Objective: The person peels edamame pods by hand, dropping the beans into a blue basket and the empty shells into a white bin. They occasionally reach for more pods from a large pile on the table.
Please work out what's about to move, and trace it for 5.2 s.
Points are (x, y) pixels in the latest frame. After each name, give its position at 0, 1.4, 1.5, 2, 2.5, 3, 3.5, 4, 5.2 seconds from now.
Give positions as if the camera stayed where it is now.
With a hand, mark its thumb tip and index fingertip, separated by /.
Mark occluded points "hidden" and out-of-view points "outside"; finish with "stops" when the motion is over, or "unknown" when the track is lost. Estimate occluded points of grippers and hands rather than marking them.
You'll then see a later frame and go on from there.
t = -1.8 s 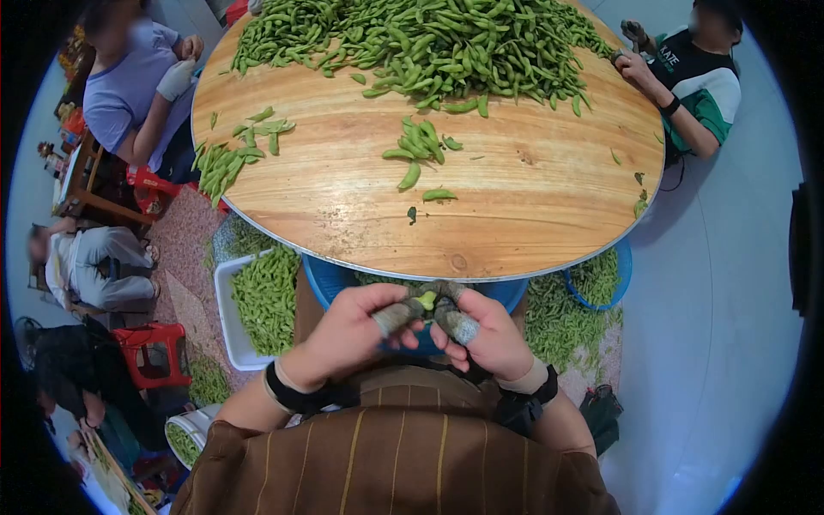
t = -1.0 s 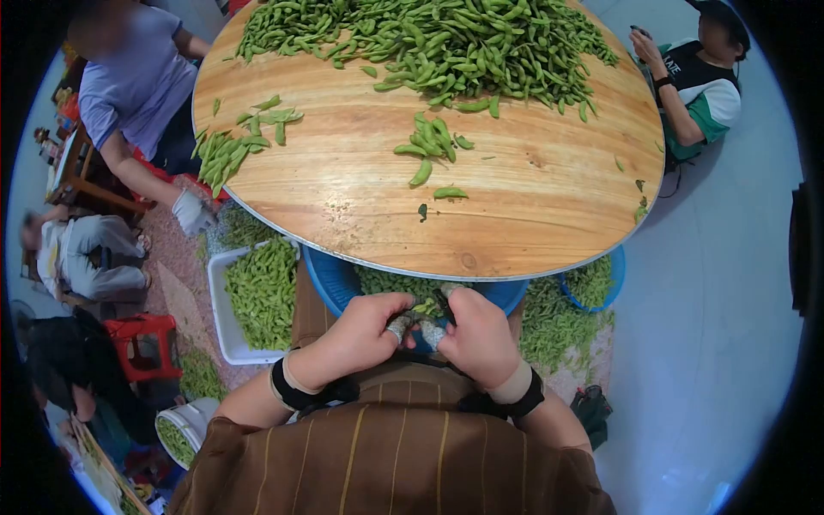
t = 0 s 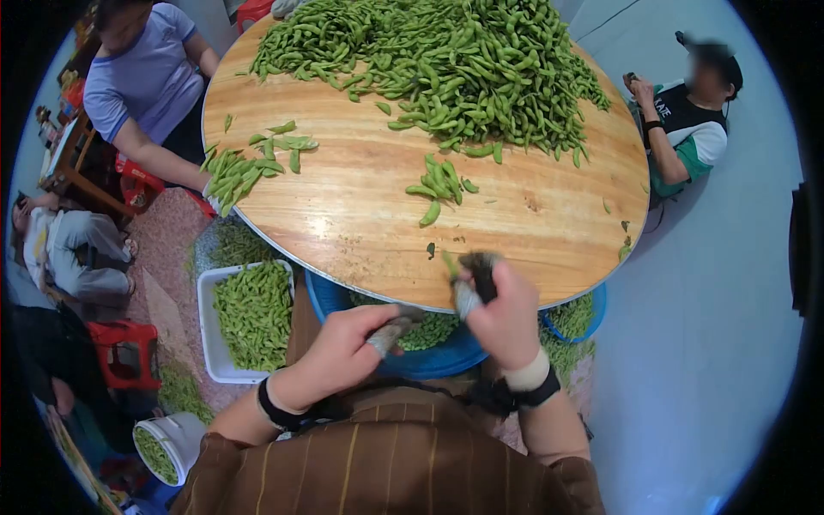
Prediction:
green edamame pod: (451, 265) (438, 317) (437, 317) (431, 334) (459, 285) hidden hidden hidden hidden
bunch of green edamame pods: hidden hidden hidden hidden hidden hidden hidden (472, 126) (477, 190)
small black cutting tool: (483, 278) (468, 370) (469, 372) (453, 339) (464, 353) (466, 355) (459, 362) (552, 317) (523, 176)
left hand: (397, 333)/(413, 320) (416, 341)/(424, 324) (424, 334)/(429, 319) (405, 357)/(422, 341) (442, 318)/(448, 301) (444, 260)/(438, 256) (231, 307)/(224, 301) (447, 149)/(435, 140) (431, 198)/(454, 153)
right hand: (462, 284)/(470, 269) (450, 337)/(437, 327) (452, 342)/(438, 329) (446, 351)/(455, 335) (461, 363)/(464, 351) (467, 364)/(469, 354) (455, 369)/(459, 359) (533, 326)/(526, 309) (496, 178)/(504, 156)

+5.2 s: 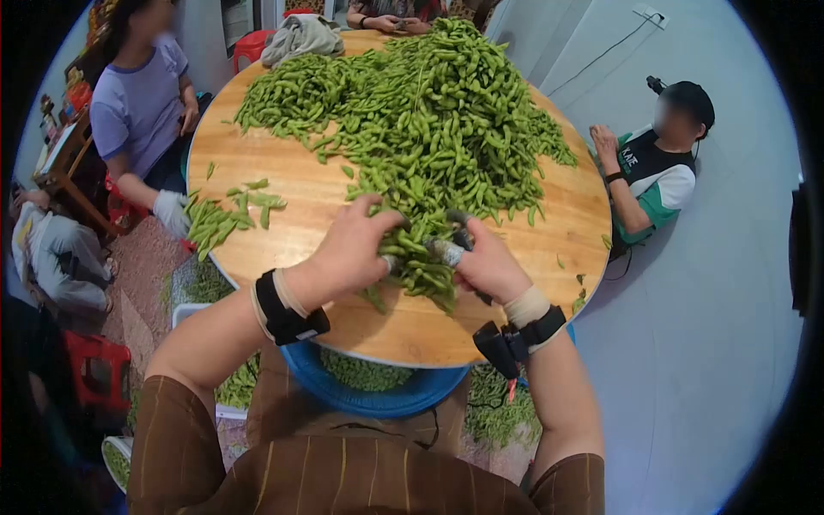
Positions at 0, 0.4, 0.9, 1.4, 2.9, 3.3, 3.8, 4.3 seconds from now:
bunch of green edamame pods: (420, 255) (412, 265) (424, 284) (405, 295) stops
small black cutting tool: (463, 242) (475, 283) (470, 309) (426, 380) hidden hidden hidden hidden
left hand: (378, 262)/(400, 221) (367, 254)/(365, 217) (396, 313)/(397, 270) (365, 388)/(369, 368) (380, 390)/(384, 377) (372, 385)/(377, 376) (372, 385)/(370, 393) (377, 390)/(375, 384)
right hand: (436, 245)/(449, 222) (455, 295)/(469, 287) (450, 319)/(460, 308) (401, 385)/(414, 367) (404, 395)/(392, 372) (404, 396)/(391, 368) (405, 400)/(387, 384) (399, 396)/(389, 389)

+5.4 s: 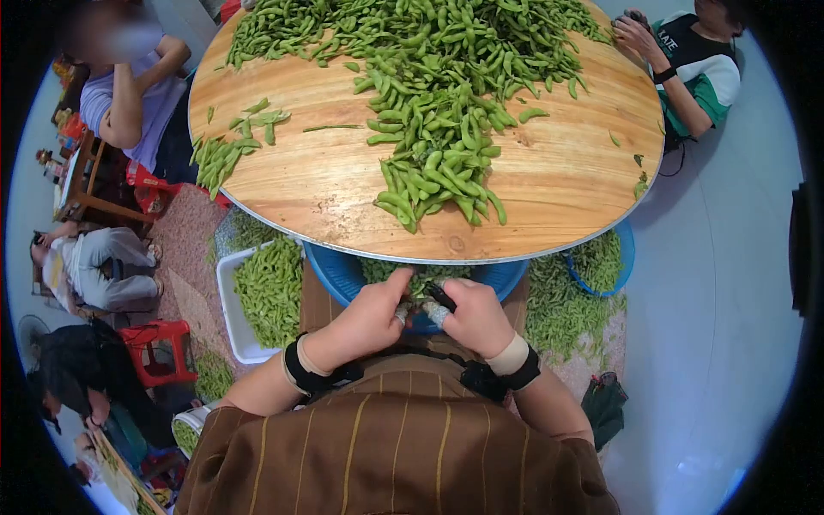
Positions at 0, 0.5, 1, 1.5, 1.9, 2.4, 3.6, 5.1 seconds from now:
green edamame pod: hidden hidden hidden (416, 234) (396, 284) (414, 291) (413, 308) (414, 299)
small black cutting tool: (440, 296) (426, 297) (445, 255) (469, 254) (446, 306) (434, 307) hidden (423, 318)
left hand: (398, 313)/(416, 275) (395, 320)/(404, 277) (284, 292)/(274, 268) (347, 304)/(336, 299) (392, 311)/(397, 300) (406, 313)/(419, 310) (397, 322)/(398, 312) (397, 335)/(410, 326)
right hand: (440, 309)/(440, 293) (422, 313)/(431, 297) (434, 265)/(440, 246) (442, 262)/(452, 244) (421, 310)/(430, 289) (425, 325)/(420, 304) (429, 330)/(412, 307) (428, 329)/(430, 316)

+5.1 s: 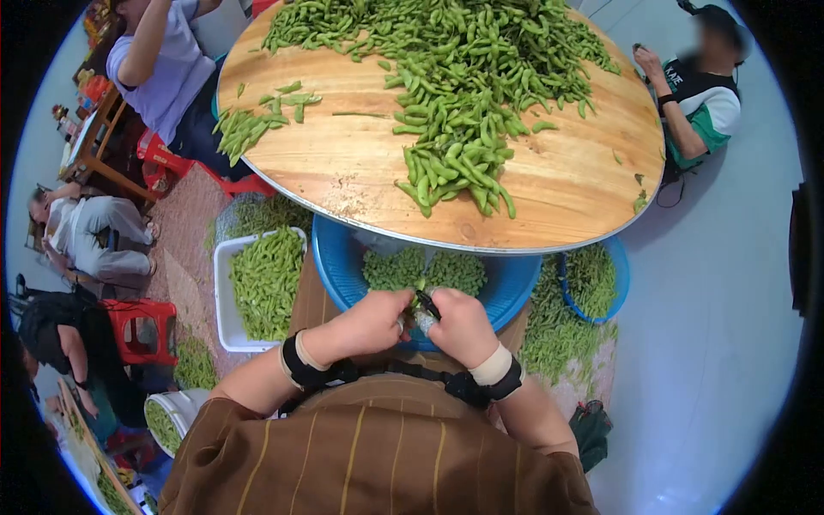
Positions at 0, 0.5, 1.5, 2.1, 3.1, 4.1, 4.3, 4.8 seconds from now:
green edamame pod: hidden hidden (440, 229) (431, 241) (422, 267) (428, 292) (434, 267) (405, 252)
small black cutting tool: (427, 305) (433, 298) (490, 234) (452, 253) (457, 277) (456, 274) (472, 275) (452, 280)
left hand: (399, 320)/(413, 313) (390, 320)/(411, 306) (429, 249)/(435, 254) (404, 260)/(418, 237) (407, 284)/(419, 281) (416, 279)/(425, 287) (405, 271)/(405, 258) (406, 271)/(419, 271)
right hand: (431, 317)/(434, 303) (433, 312)/(445, 302) (465, 248)/(466, 220) (442, 270)/(429, 248) (436, 283)/(445, 255) (443, 278)/(438, 288) (457, 271)/(451, 280) (440, 288)/(447, 268)

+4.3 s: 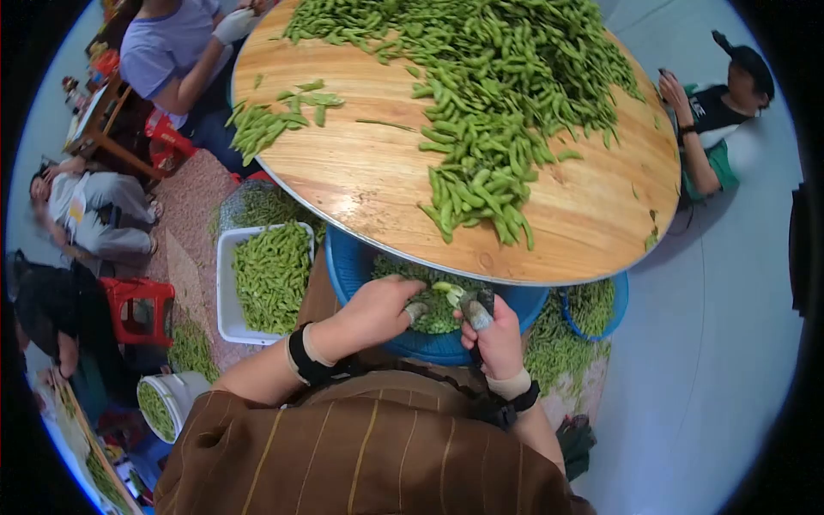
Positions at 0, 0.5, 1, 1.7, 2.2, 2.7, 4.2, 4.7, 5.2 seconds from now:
green edamame pod: (449, 292) (421, 275) (437, 295) (447, 304) hidden hidden hidden hidden hidden
green edamame pod: (528, 233) (528, 233) (528, 233) (528, 233) (528, 232) (530, 227) (445, 289) (431, 315) (432, 314)
small black cutting tool: (485, 304) (466, 308) (457, 308) (464, 308) (548, 251) (551, 236) (467, 308) hidden hidden
left hand: (420, 292)/(420, 278) (421, 293)/(433, 294) (419, 312)/(436, 298) (432, 306)/(431, 323) (311, 289)/(303, 260) (444, 303)/(458, 287) (427, 308)/(435, 301) (427, 345)/(426, 339) (416, 331)/(420, 317)
right hand: (472, 299)/(465, 306) (454, 315)/(462, 295) (453, 326)/(440, 305) (446, 317)/(444, 302) (539, 255)/(548, 242) (542, 242)/(553, 228) (462, 327)/(448, 298) (453, 335)/(434, 314) (450, 338)/(436, 321)

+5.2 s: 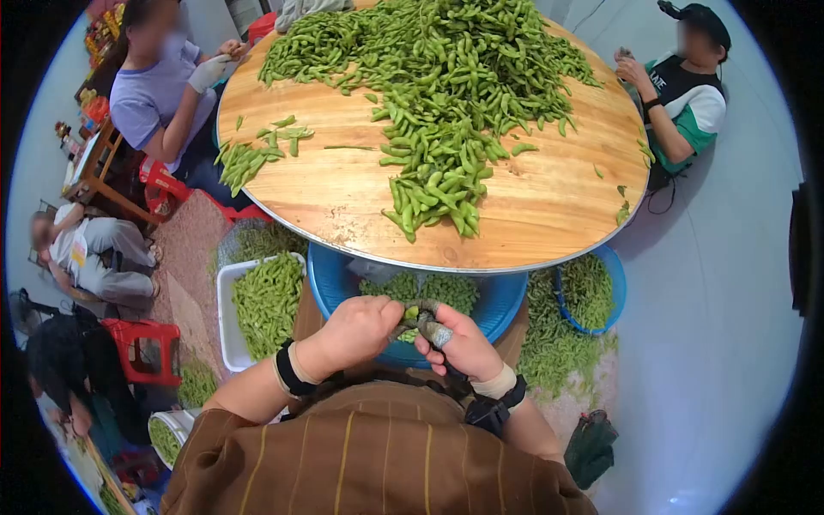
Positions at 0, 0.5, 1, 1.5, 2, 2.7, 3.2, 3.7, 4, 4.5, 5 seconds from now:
small black cutting tool: hidden hidden (447, 313) (452, 316) (442, 316) (422, 320) (426, 316) (434, 324) (442, 314) (470, 235) (481, 243)
left hand: (394, 327)/(396, 313) (402, 317)/(405, 306) (403, 322)/(412, 327) (399, 327)/(415, 319) (401, 324)/(411, 291) (389, 327)/(400, 306) (400, 314)/(408, 310) (406, 329)/(413, 316) (403, 325)/(417, 294) (285, 304)/(287, 279) (417, 290)/(427, 279)
right hand: (425, 329)/(411, 315) (427, 321)/(410, 303) (430, 315)/(437, 292) (445, 320)/(452, 307) (425, 326)/(426, 329) (404, 324)/(400, 331) (407, 325)/(404, 322) (414, 331)/(415, 333) (424, 319)/(427, 315) (462, 244)/(469, 227) (473, 254)/(483, 242)

